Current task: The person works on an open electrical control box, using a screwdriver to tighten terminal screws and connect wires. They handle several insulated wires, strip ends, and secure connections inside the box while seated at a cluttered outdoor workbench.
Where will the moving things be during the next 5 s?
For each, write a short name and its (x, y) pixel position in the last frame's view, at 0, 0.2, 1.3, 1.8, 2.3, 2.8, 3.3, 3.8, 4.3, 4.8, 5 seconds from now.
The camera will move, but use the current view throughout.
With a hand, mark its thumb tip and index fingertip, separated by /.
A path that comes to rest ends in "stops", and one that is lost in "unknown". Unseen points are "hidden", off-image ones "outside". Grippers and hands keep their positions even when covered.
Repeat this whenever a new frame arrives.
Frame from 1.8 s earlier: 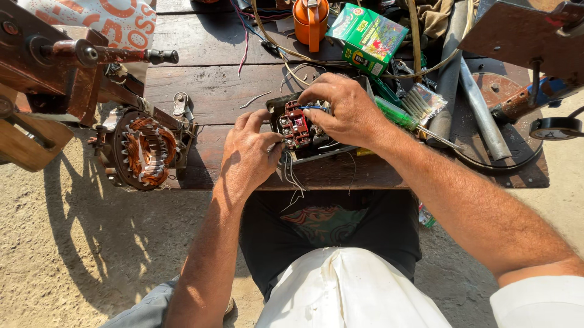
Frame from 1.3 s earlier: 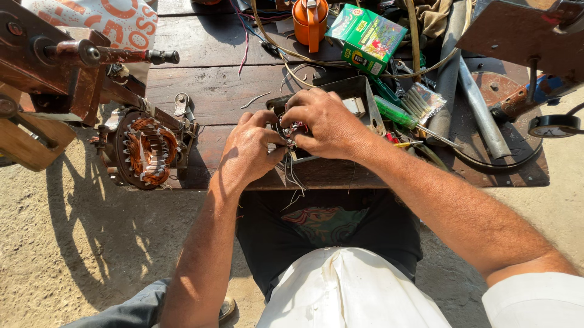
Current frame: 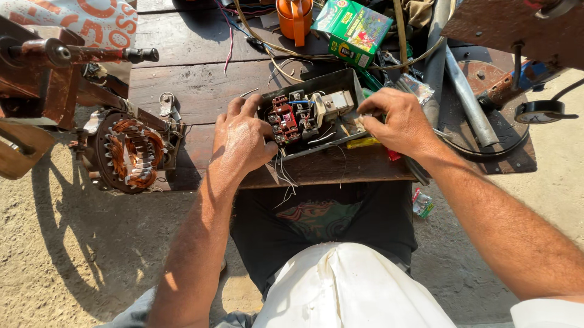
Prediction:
left hand: (273, 150)/(273, 135) (270, 152)/(271, 136) (264, 145)/(261, 126) (300, 135)/(298, 112) (294, 142)/(296, 109) (296, 108)/(297, 92) (294, 99)/(291, 92) (293, 99)/(291, 88) (288, 93)/(287, 85) stops
right hand: (366, 119)/(364, 111) (363, 134)/(360, 126) (331, 157)/(334, 146) (318, 118)/(300, 107) (312, 123)/(315, 116) (327, 101)/(329, 97) (302, 99)/(298, 80) (300, 96)/(298, 88) (344, 48)/(360, 14) (292, 92)/(297, 83) (290, 89)/(293, 89)

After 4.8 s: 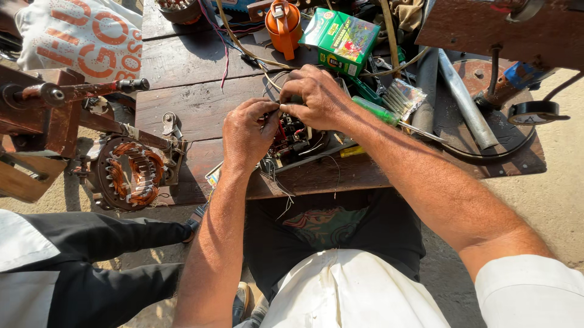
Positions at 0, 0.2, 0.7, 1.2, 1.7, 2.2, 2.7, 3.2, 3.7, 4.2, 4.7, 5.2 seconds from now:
open metal control box: (301, 135) (305, 133) (310, 128) (312, 128) (308, 130) (307, 129) (309, 125) (316, 123) (312, 124) (315, 132) stops
yellow tester screwdriver: (352, 150) (352, 150) (352, 150) (352, 150) (352, 150) (352, 150) (352, 150) (356, 151) (364, 148) (319, 86) (319, 90) (319, 92)
right hand: (283, 110)/(287, 101) (282, 107)/(285, 106) (332, 104)/(332, 98) (325, 121)/(326, 113) (318, 125)/(318, 117) (320, 122)/(321, 113) (360, 132)/(357, 128) (367, 160)/(371, 150) (360, 164)/(350, 141) (311, 90)/(310, 82) (318, 97)/(310, 86) (319, 100)/(307, 88)

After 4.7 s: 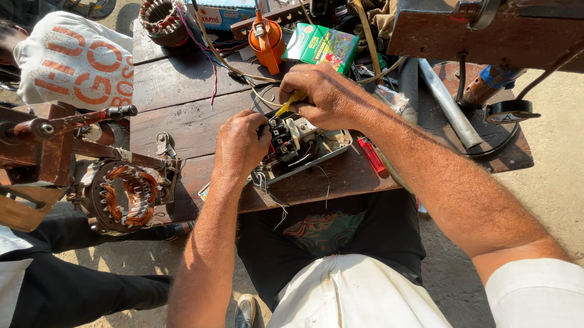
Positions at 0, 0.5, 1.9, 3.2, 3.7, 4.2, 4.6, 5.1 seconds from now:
open metal control box: (299, 141) (299, 142) (293, 135) (293, 135) (294, 135) (293, 140) (307, 152) (297, 168)
yellow tester screwdriver: (290, 102) (290, 104) (338, 105) hidden hidden (352, 113) (335, 111) (272, 152)
green-handled screwdriver: (364, 115) (364, 115) (364, 115) (364, 115) (364, 115) (348, 120) (362, 123) (369, 127)
left hand: (265, 130)/(266, 123) (266, 131)/(267, 123) (268, 179)/(265, 168) (294, 174)/(289, 169) (292, 168)/(286, 170) (292, 175)/(280, 176) (300, 188)/(281, 184) (297, 193)/(280, 185)
right hand: (294, 108)/(286, 99) (296, 111)/(283, 101) (347, 125)/(342, 116) (293, 164)/(298, 159) (363, 143)/(364, 132) (364, 116)/(372, 115) (327, 112)/(329, 99) (283, 158)/(271, 149)

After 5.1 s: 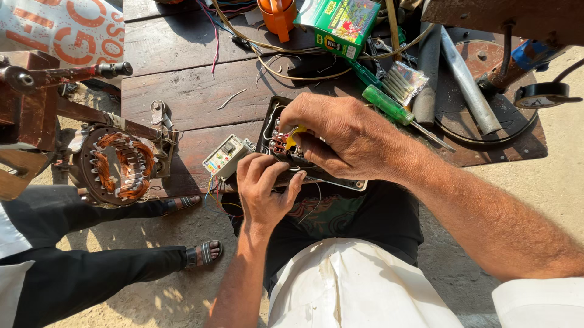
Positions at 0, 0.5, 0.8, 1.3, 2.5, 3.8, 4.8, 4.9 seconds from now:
open metal control box: (306, 149) (310, 152) (313, 153) (329, 175) (335, 176) (339, 185) stops
yellow tester screwdriver: (293, 138) (280, 141) (281, 141) hidden hidden hidden hidden hidden
left hand: (302, 173)/(285, 165) (300, 168)/(289, 165) (299, 167)/(290, 167) (295, 165)/(288, 161) (291, 166)/(285, 160) (288, 172)/(279, 158) stops
right hand: (294, 139)/(283, 129) (280, 146)/(272, 130) (280, 143)/(279, 126) (282, 152)/(281, 130) (284, 158)/(274, 140) (291, 171)/(267, 150) (283, 168)/(271, 150) (286, 169)/(272, 155)

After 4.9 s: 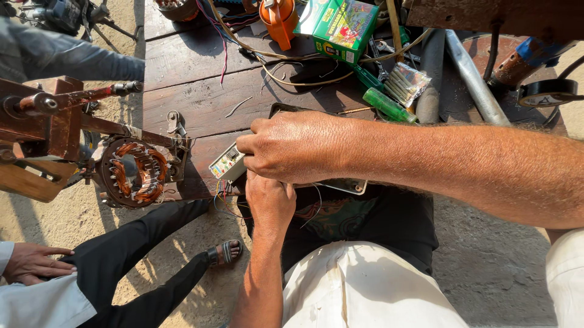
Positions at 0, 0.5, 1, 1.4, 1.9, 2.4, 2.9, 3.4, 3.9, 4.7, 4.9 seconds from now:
open metal control box: (342, 185) (345, 184) (349, 189) (347, 186) (347, 186) (353, 190) (308, 157) (308, 157) (308, 157) (308, 157) (302, 157)
yellow tester screwdriver: hidden hidden hidden hidden hidden hidden hidden (302, 156) (352, 142) (278, 158) (275, 163)
phone in dark blue flip case: hidden hidden hidden hidden hidden hidden hidden hidden (195, 80) (217, 115) (217, 115)
left hand: (291, 172)/(283, 162) (295, 170)/(285, 161) (298, 168)/(279, 157) (295, 169)/(287, 165) (294, 173)/(289, 166) (302, 172)/(292, 169) (299, 196)/(266, 167) (200, 246)/(187, 194) (213, 122)/(178, 108) (288, 181)/(275, 172) (291, 183)/(279, 176)
right hand: (282, 169)/(268, 156) (289, 169)/(289, 158) (279, 170)/(284, 157) (278, 165)/(269, 146) (267, 161)/(262, 145) (272, 162)/(277, 150) (274, 151)/(284, 136) (315, 161)/(315, 150) (362, 147)/(369, 136) (287, 158)/(284, 149) (285, 164)/(282, 155)

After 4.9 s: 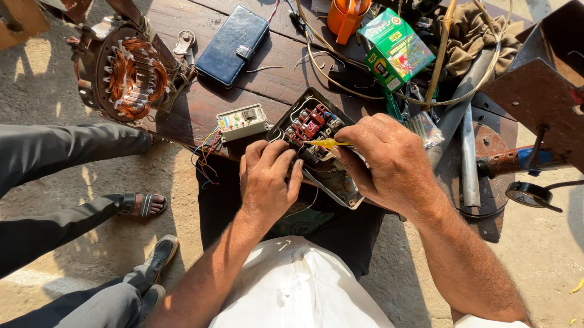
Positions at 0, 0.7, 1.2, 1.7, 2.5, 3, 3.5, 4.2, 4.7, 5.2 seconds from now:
open metal control box: (321, 148) (321, 150) (319, 151) (315, 152) (309, 142) (315, 146) (332, 136) (337, 134) (341, 130) (344, 130)
yellow tester screwdriver: (328, 143) (329, 149) (317, 145) (307, 140) (293, 134) (312, 134) (351, 152) (348, 162) (325, 154) (356, 177)
left hand: (300, 165)/(293, 152) (300, 164)/(291, 156) (297, 160)/(290, 154) (299, 159)/(291, 152) (296, 157)/(286, 152) (282, 178)/(278, 154) (314, 174)/(300, 157) (289, 156)/(289, 146) (286, 146)/(286, 138) (279, 130)/(281, 127)
right hand: (335, 149)/(344, 140) (340, 151)/(345, 145) (327, 149)/(332, 141) (327, 142)/(316, 128) (320, 137)/(319, 127) (316, 146)/(336, 128) (351, 163)/(359, 147) (350, 166)/(355, 156) (321, 153)/(324, 146) (343, 178)/(350, 171)

